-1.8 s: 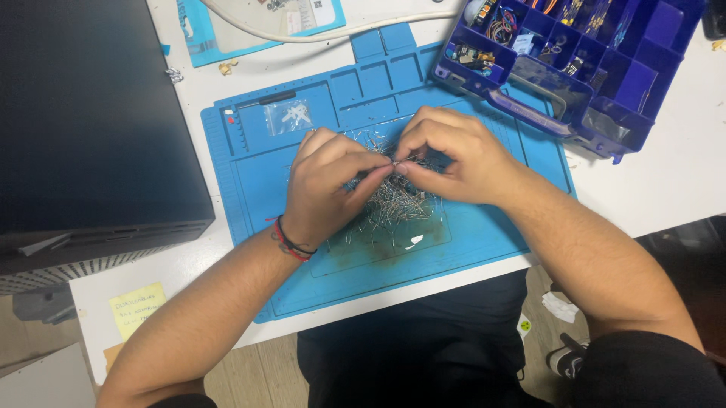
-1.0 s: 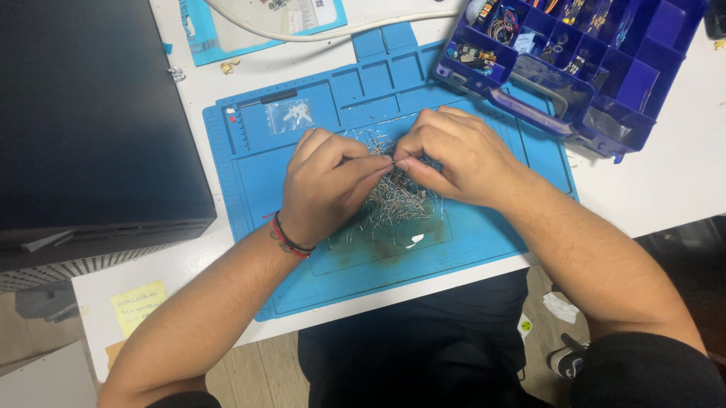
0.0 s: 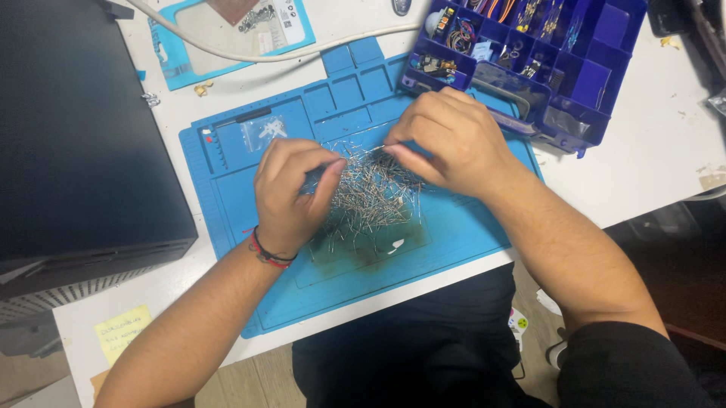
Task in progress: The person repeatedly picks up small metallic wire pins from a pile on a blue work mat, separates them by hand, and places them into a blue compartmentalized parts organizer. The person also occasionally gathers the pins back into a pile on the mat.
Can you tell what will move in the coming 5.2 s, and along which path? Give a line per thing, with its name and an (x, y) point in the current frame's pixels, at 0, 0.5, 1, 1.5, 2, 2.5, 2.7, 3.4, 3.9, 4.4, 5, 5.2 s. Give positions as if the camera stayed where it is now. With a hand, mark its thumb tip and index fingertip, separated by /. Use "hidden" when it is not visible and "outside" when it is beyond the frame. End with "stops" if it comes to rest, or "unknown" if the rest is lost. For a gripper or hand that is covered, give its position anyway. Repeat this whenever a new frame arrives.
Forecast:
thin metal wire pin: hidden hidden hidden hidden hidden hidden (369, 166) (368, 181) (366, 180) (367, 170) (368, 176) (371, 178)
left hand: (344, 166)/(340, 161) (342, 170)/(337, 165) (341, 171)/(338, 167) (341, 173)/(337, 166) (333, 170)/(339, 159) (357, 179)/(364, 162) (366, 183)/(369, 164) (369, 189)/(369, 184) (364, 187)/(364, 186) (364, 187)/(362, 188) (367, 182)/(363, 180) (369, 186)/(365, 180)
right hand: (383, 152)/(393, 148) (589, 12)/(592, 39) (584, 9)/(602, 41) (572, 8)/(579, 52) (389, 225)/(361, 166) (374, 176)/(386, 172) (372, 173)/(381, 168) (367, 189)/(370, 185) (366, 188)/(368, 182) (373, 178)/(383, 178) stops

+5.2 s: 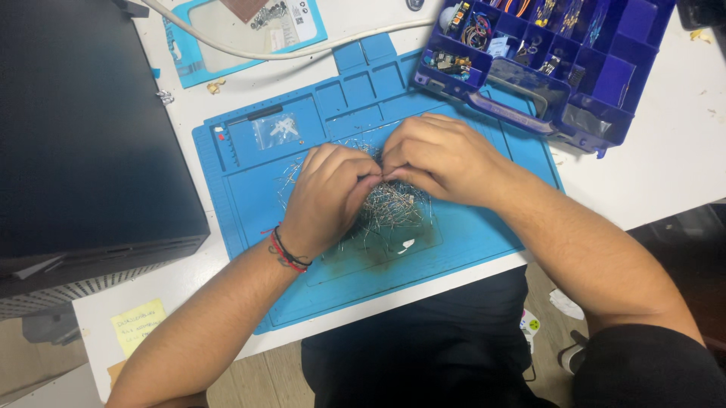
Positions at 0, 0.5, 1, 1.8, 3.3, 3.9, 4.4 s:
thin metal wire pin: (382, 176) (381, 173) (383, 177) (379, 160) (377, 175) stops

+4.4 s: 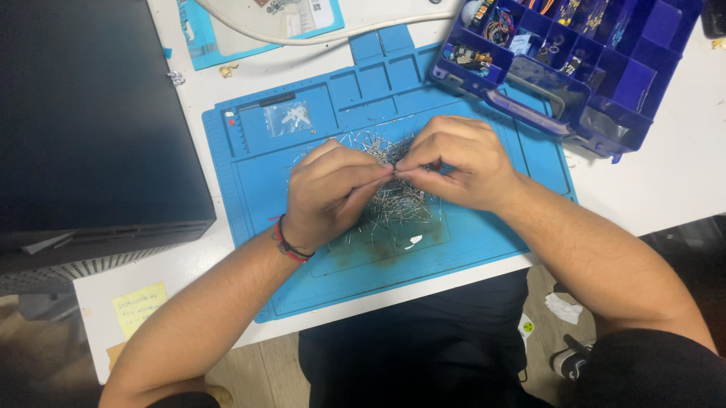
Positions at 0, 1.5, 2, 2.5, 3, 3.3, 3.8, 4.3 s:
pile of thin metal wire pins: (395, 196) (395, 196) (395, 196) (395, 196) (368, 189) (356, 195) (371, 191) (382, 192)
left hand: (387, 181)/(392, 181) (360, 157)/(358, 156) (363, 160)/(361, 159) (369, 169)/(369, 164) (291, 166)/(277, 134) (252, 137)/(235, 101) (303, 181)/(275, 173) (346, 195)/(313, 161)
right hand: (396, 173)/(401, 176) (632, 7)/(642, 43) (633, 14)/(639, 42) outside/(656, 46) (374, 226)/(349, 160) (361, 247)/(333, 181) (366, 199)/(361, 158) (378, 159)/(380, 146)

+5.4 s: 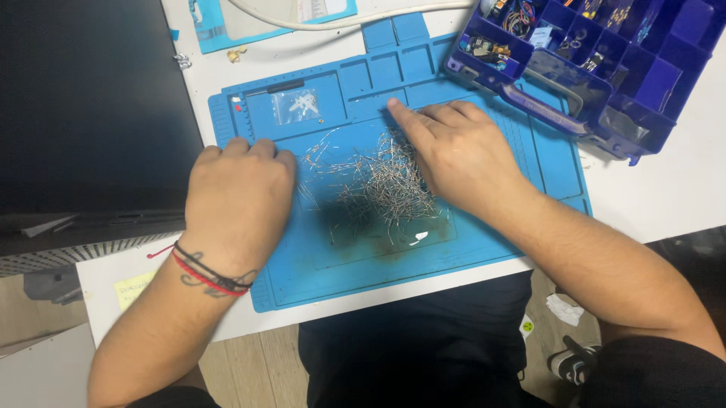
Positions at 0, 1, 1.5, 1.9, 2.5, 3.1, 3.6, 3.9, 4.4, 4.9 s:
pile of thin metal wire pins: (391, 185) (392, 182) (382, 187) (380, 186) (396, 184) (390, 181) (372, 181) (367, 182) (374, 181) (405, 174)
left hand: (269, 187)/(277, 182) (263, 187)/(277, 179) (292, 185)/(307, 177) (332, 195)/(348, 175) (368, 244)/(383, 198) (354, 235)/(368, 189) (350, 222)/(352, 203) (348, 218)/(350, 201) (347, 211)/(346, 191) (395, 191)/(353, 188)
right hand: (425, 146)/(397, 113) (399, 160)/(387, 124) (390, 235)/(361, 156) (392, 221)/(356, 142) (415, 215)/(403, 174) (414, 185)/(407, 169) (385, 187)/(393, 179) (374, 187)/(382, 181) (383, 178)/(393, 176) (618, 25)/(615, 31)

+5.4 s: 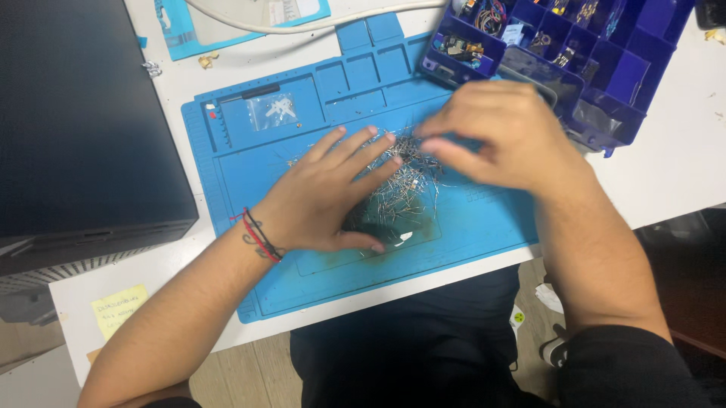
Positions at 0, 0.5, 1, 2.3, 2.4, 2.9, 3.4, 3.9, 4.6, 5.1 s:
pile of thin metal wire pins: (397, 181) (391, 179) (381, 175) (377, 183) stops
left hand: (387, 258)/(400, 167) (386, 233)/(380, 172) (374, 185)/(372, 182) (374, 175)/(379, 168) (376, 176)/(382, 167) (376, 178)/(378, 168) (376, 173)/(377, 167) (374, 171)/(375, 164) (377, 175)/(374, 171) (380, 178)/(376, 173)
right hand: (424, 152)/(425, 139) (416, 214)/(388, 152) (402, 175)/(405, 171) (386, 160)/(387, 155) (388, 158)/(387, 153) (386, 167)/(391, 140) (379, 164)/(380, 163) (381, 161)/(381, 162) (384, 163)/(384, 164) (382, 169)/(389, 169)

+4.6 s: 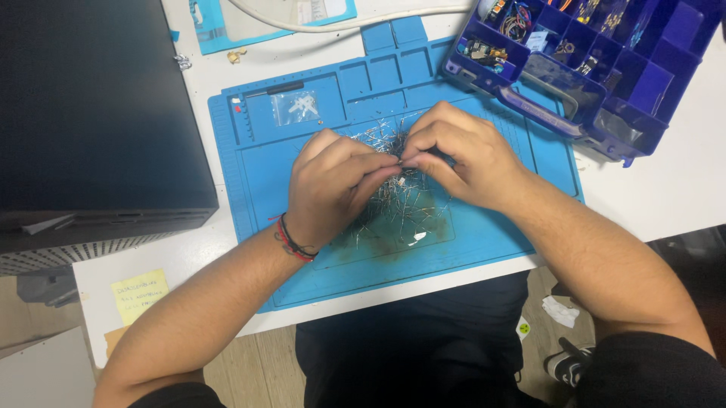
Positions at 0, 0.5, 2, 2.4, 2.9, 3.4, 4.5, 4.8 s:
thin metal wire pin: (402, 164) (404, 168) (400, 163) (427, 141) hidden hidden hidden hidden
right hand: (405, 161)/(405, 162) (403, 167)/(409, 167) (401, 163)/(401, 166) (427, 145)/(430, 147) unknown

